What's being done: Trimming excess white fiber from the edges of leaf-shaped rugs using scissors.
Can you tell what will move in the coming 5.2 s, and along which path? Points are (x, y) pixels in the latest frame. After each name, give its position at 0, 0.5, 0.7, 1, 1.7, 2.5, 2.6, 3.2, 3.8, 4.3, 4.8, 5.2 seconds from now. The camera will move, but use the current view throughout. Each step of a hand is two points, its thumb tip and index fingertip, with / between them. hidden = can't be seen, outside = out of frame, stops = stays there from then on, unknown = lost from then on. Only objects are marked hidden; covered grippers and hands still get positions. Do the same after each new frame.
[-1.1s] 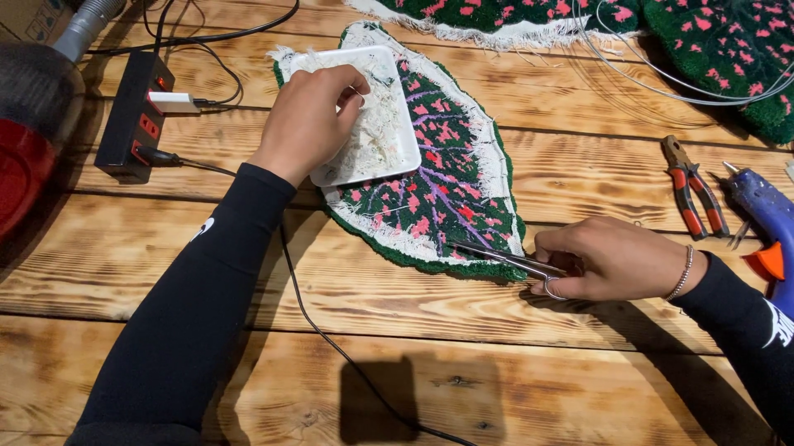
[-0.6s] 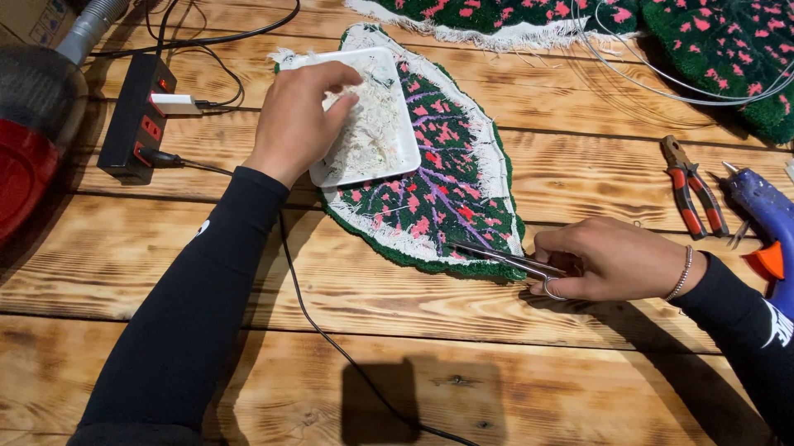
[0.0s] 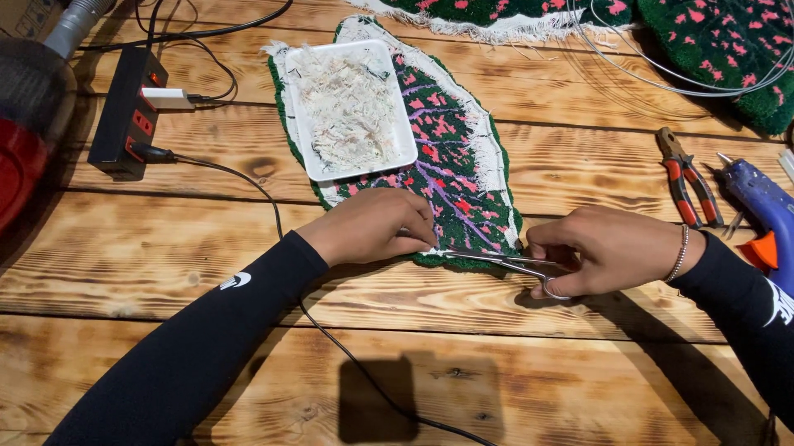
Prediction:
metal scissors: (506, 260) (500, 260) (498, 260) (498, 259) (497, 257) (486, 256) (485, 255) (484, 258) (483, 257) stops
left hand: (425, 252)/(429, 248) (426, 254)/(429, 248) (431, 248)/(425, 242) (437, 242)/(426, 238) (436, 243)/(425, 238) (431, 243)/(421, 236) (430, 243)/(419, 236) (414, 253)/(423, 245) (410, 254)/(427, 246) (423, 246)/(416, 240) stops
right hand: (531, 304)/(549, 266) (527, 293)/(544, 265) (526, 294)/(542, 262) (525, 293)/(541, 263) (527, 289)/(540, 262) (517, 290)/(532, 259) (523, 281)/(526, 255) (507, 293)/(523, 260) (511, 287)/(520, 260) (514, 285)/(525, 255) stops

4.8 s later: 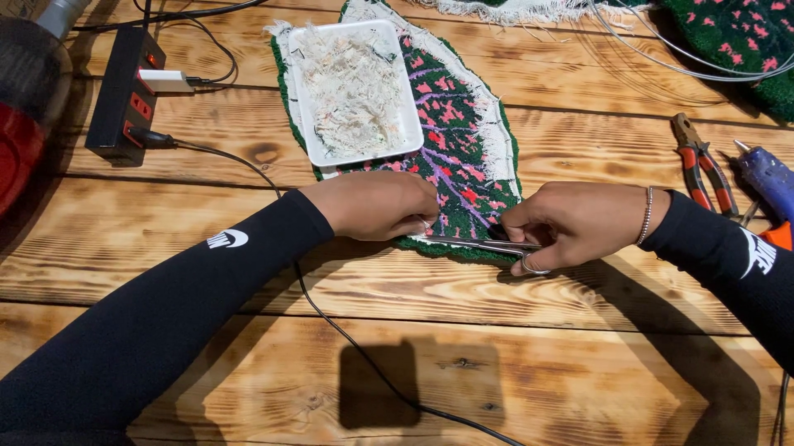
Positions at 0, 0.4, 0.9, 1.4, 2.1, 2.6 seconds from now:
right hand: (517, 277)/(528, 248) (518, 271)/(528, 246) (512, 275)/(517, 239) (513, 271)/(491, 243) (506, 278)/(511, 246) (504, 276)/(514, 247)

